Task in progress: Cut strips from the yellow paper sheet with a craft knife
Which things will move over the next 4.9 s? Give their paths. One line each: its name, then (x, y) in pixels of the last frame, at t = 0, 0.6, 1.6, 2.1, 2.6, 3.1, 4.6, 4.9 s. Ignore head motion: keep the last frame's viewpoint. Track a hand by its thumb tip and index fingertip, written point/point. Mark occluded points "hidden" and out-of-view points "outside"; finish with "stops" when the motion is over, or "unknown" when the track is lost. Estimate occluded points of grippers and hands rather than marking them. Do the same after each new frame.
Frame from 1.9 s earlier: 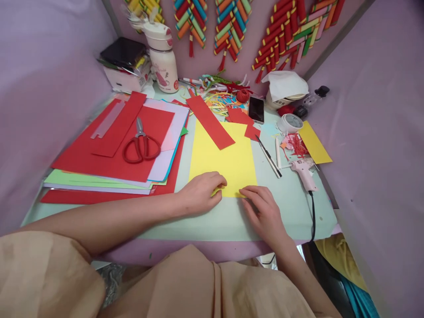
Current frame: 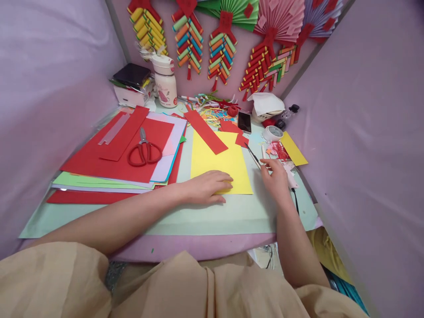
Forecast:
craft knife: (256, 158) (256, 158) (255, 158) (262, 198) (263, 202) (263, 203) (258, 209) (256, 210)
left hand: (226, 202)/(232, 191) (226, 211)/(235, 189) (227, 221)/(238, 193) (233, 222)/(238, 198) (241, 222)/(245, 198) (245, 221)/(248, 197) (232, 217)/(240, 196) (233, 217)/(240, 196)
right hand: (263, 167)/(259, 162) (256, 163)/(258, 156) (259, 164)/(259, 163) (273, 205)/(266, 197) (275, 212)/(267, 201) (275, 214)/(265, 203) (269, 219)/(259, 208) (265, 219)/(256, 209)

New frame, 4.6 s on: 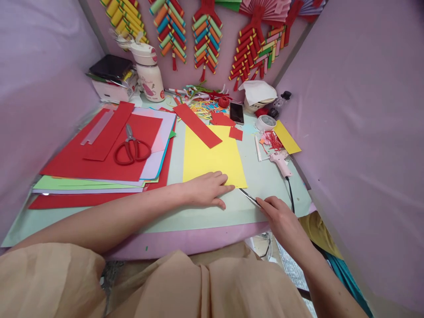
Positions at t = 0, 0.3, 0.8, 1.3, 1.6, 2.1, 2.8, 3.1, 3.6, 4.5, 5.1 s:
craft knife: (252, 200) (250, 200) (245, 196) (242, 198) (241, 201) (235, 196) (232, 202) (231, 199) (229, 201) (219, 198) (212, 203)
left hand: (227, 209)/(234, 188) (227, 209)/(234, 188) (220, 208)/(226, 190) (219, 208)/(226, 190) (219, 208)/(226, 190) (212, 207)/(217, 190) (212, 207)/(217, 191) (204, 200)/(207, 194) (203, 199)/(206, 194) (200, 190)/(193, 189) (200, 191)/(192, 188)
right hand: (263, 209)/(254, 199) (260, 209)/(251, 200) (255, 205)/(247, 195) (252, 207)/(244, 197) (250, 211)/(244, 201) (244, 206)/(239, 196) (241, 212)/(234, 201) (243, 210)/(236, 200) (238, 211)/(232, 203) (229, 209)/(222, 200) (222, 213)/(215, 209)

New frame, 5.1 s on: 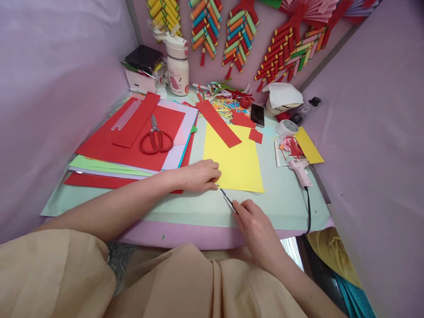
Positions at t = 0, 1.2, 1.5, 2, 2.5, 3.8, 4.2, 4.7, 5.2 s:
craft knife: (229, 201) (225, 200) (221, 202) (217, 202) (207, 203) (264, 157) stops
thin yellow paper strip: hidden hidden hidden hidden hidden (236, 189) (237, 187) (236, 169) (236, 96)
left hand: (217, 188)/(210, 184) (213, 188)/(207, 182) (212, 188)/(208, 182) (221, 188)/(215, 181) (222, 188)/(216, 180) (228, 191)/(226, 185) (223, 184)/(222, 188) (220, 170)/(218, 170) (222, 103)/(219, 106)
right hand: (238, 213)/(231, 208) (240, 215)/(231, 208) (235, 215)/(228, 212) (232, 214)/(225, 208) (224, 212)/(220, 212) (255, 195)/(256, 189) (253, 188)/(253, 193) (253, 169)/(256, 175) (259, 159)/(256, 165)

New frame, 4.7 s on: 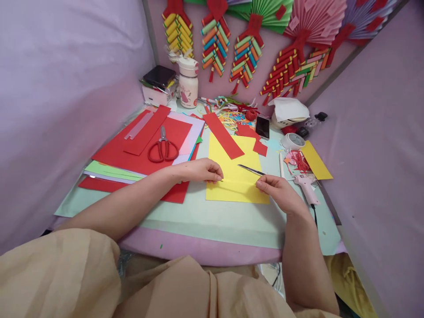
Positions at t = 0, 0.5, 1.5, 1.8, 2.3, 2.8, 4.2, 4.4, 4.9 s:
wide red paper strip: (223, 135) (223, 135) (223, 135) (224, 136) (211, 133) (158, 136) stops
thin yellow paper strip: (239, 182) (242, 111) (228, 120) (228, 120) (228, 120) (228, 120) (228, 120) (228, 120) hidden
left hand: (222, 181)/(221, 182) (228, 117)/(225, 119) (242, 188)/(240, 176) (243, 189)/(238, 177) (242, 188)/(240, 175) (242, 187)/(243, 174) (216, 209)/(219, 190) (215, 202)/(214, 192) (213, 189)/(208, 190)
right hand: (256, 183)/(259, 189) (263, 173)/(260, 179) (242, 153)/(247, 148) (228, 153)/(235, 149) (215, 139)/(218, 144) (228, 163)/(225, 157) (263, 206)/(261, 195) (264, 206)/(261, 197) (263, 200)/(260, 203)

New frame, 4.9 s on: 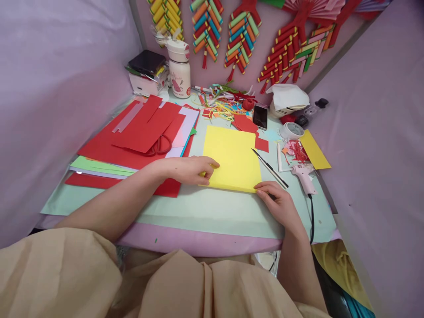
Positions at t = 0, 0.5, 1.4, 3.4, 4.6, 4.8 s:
left hand: (207, 182)/(202, 183) (200, 183)/(198, 186) (233, 200)/(218, 193) (281, 191)/(270, 185) (229, 203)/(218, 203) (226, 203)/(217, 202)
right hand: (259, 191)/(256, 194) (259, 191)/(256, 194) (256, 202)/(253, 200) unknown

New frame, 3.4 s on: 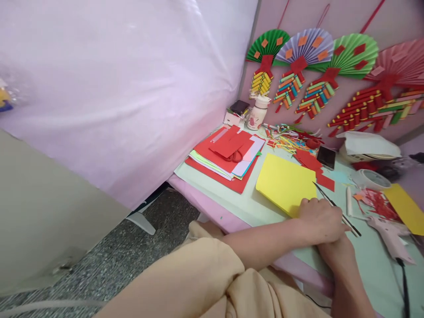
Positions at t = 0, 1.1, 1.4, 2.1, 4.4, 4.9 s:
large yellow paper sheet: (287, 185) (290, 189) (290, 188) (290, 184) (289, 187) (294, 190)
left hand: (352, 224)/(336, 217) (286, 215)/(275, 210) (283, 212)/(274, 210) (277, 206)/(272, 205) stops

